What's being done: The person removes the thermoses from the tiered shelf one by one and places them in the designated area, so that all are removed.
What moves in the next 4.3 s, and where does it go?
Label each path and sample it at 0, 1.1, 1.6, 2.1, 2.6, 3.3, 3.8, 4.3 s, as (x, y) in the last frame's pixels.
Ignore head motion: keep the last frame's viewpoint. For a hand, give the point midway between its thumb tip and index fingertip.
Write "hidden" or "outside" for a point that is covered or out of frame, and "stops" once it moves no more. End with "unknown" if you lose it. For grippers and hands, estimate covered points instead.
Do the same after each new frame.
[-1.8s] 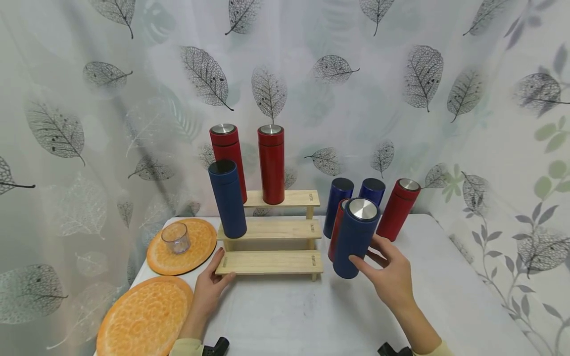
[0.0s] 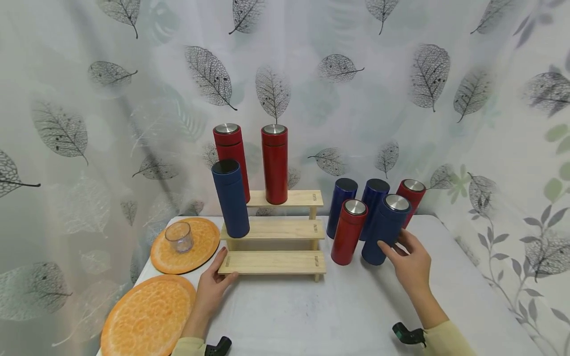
right hand: (391, 235) (387, 239) (388, 241) (399, 243) (403, 235) (342, 222) (304, 212) (286, 207)

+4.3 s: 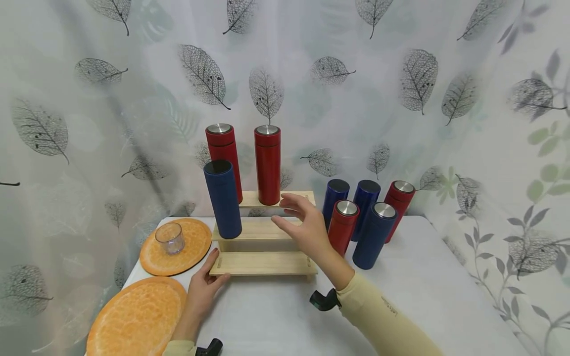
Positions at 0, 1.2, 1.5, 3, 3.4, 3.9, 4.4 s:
blue thermos with black top: (224, 200) (224, 200) (224, 200) (223, 200) (225, 200) (232, 201) (242, 206)
right hand: (279, 207) (243, 208) (238, 207) (230, 206) (232, 207) (238, 209) (248, 213)

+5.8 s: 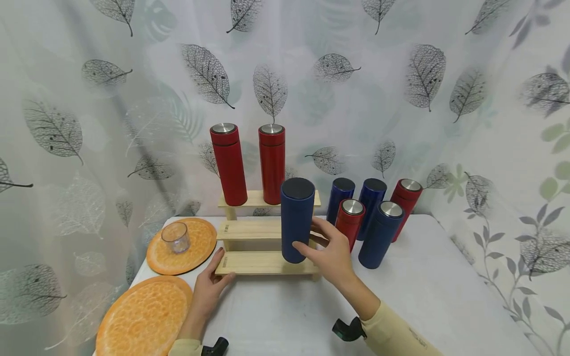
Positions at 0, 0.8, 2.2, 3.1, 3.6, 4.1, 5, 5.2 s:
blue thermos with black top: (297, 221) (318, 230) (379, 243) (423, 240) (429, 230) (423, 231) (417, 236) (418, 236)
right hand: (300, 231) (324, 242) (384, 253) (425, 249) (432, 241) (427, 240) stops

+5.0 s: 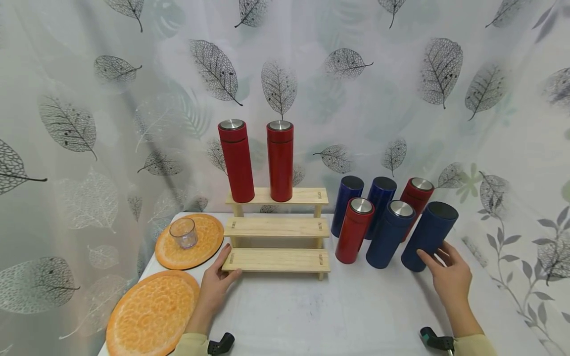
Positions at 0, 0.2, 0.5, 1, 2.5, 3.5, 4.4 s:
right hand: (434, 244) (434, 243) (435, 244) (437, 245) (403, 222) (337, 189) (292, 164)

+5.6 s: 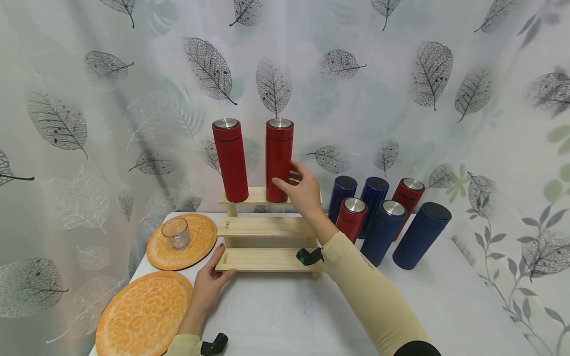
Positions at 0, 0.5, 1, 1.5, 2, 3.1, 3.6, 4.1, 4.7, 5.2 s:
glossy red thermos: (279, 161) (291, 172) (313, 196) (333, 217) (347, 232) (359, 253) (355, 257) stops
right hand: (282, 168) (295, 181) (316, 206) (336, 227) (348, 242) (360, 260) (357, 265) stops

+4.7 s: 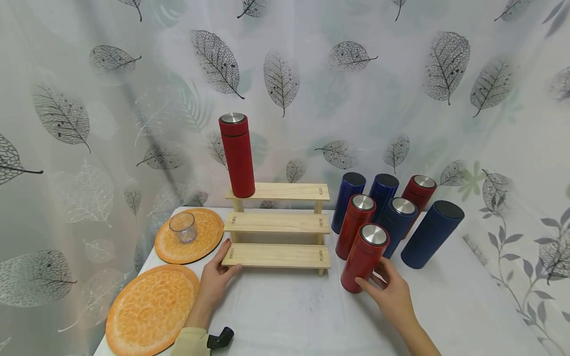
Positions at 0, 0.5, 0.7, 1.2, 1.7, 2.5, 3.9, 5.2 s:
right hand: (364, 266) (367, 266) (376, 266) (397, 249) (371, 223) (297, 200) (253, 164) (246, 165)

